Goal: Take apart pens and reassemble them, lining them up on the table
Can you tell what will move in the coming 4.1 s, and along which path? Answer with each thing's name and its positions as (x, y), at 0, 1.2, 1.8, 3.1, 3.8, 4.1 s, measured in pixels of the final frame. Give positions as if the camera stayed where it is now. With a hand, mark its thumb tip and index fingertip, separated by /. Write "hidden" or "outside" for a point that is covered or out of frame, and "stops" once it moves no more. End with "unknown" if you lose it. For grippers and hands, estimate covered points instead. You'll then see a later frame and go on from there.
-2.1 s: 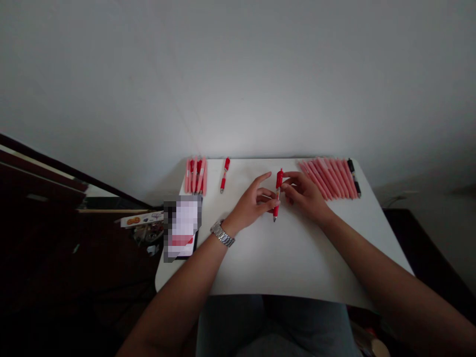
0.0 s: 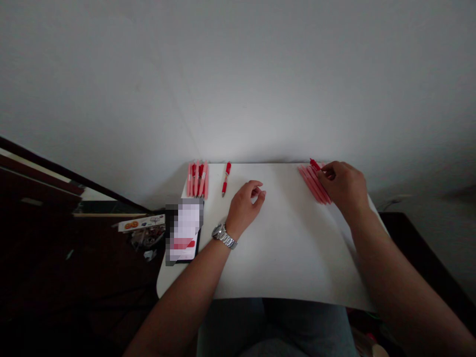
red retractable pen: (226, 179) (226, 179) (226, 179) (226, 179) (234, 178) (237, 179)
left hand: (264, 193)/(264, 187) (265, 193)/(264, 187) (265, 191)/(266, 189) (249, 184)/(252, 177) (233, 187)/(235, 176) (233, 186)/(238, 176)
right hand: (319, 170)/(321, 173) (312, 172)/(313, 175) (280, 194)/(287, 199) (281, 194)/(288, 201) stops

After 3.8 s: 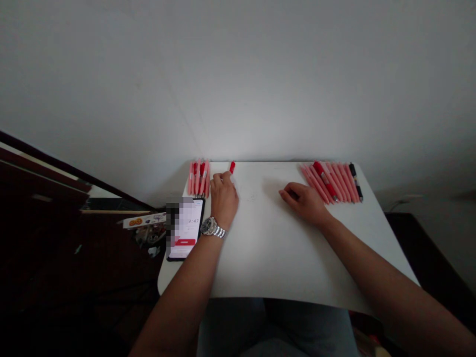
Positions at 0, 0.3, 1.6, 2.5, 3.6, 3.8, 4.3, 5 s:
red retractable pen: (229, 177) (233, 178) (279, 196) (283, 192) (288, 197) (287, 197) (284, 197) (287, 201)
left hand: (230, 186)/(233, 175) (230, 185)/(236, 174) (273, 199)/(278, 189) (268, 185)/(268, 185) (274, 190)/(279, 187) (274, 190)/(278, 186) (266, 199)/(261, 180) (238, 222)/(228, 200)
right hand: (281, 193)/(288, 200) (281, 192)/(288, 200) (279, 200)/(277, 196) (285, 195)/(282, 193) (284, 198)/(277, 202) stops

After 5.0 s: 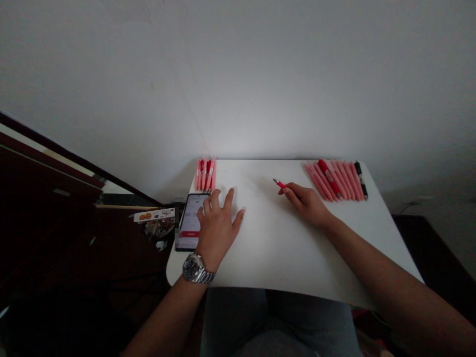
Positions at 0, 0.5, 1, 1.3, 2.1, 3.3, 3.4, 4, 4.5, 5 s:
left hand: (242, 210)/(234, 190) (261, 201)/(258, 185) (283, 176)/(283, 175) (284, 175)/(285, 175) (275, 175)/(279, 176) (283, 176)/(289, 179) (282, 176)/(289, 180) (283, 178)/(288, 178) (282, 180)/(286, 176) (281, 180)/(283, 177)
right hand: (284, 191)/(280, 195) (287, 190)/(282, 194) (290, 190)/(284, 193) (290, 187)/(281, 184) (281, 183)/(279, 193) (289, 184)/(284, 197) (289, 184)/(284, 197) (285, 190)/(282, 191) (290, 187)/(283, 188) (289, 187)/(285, 186)

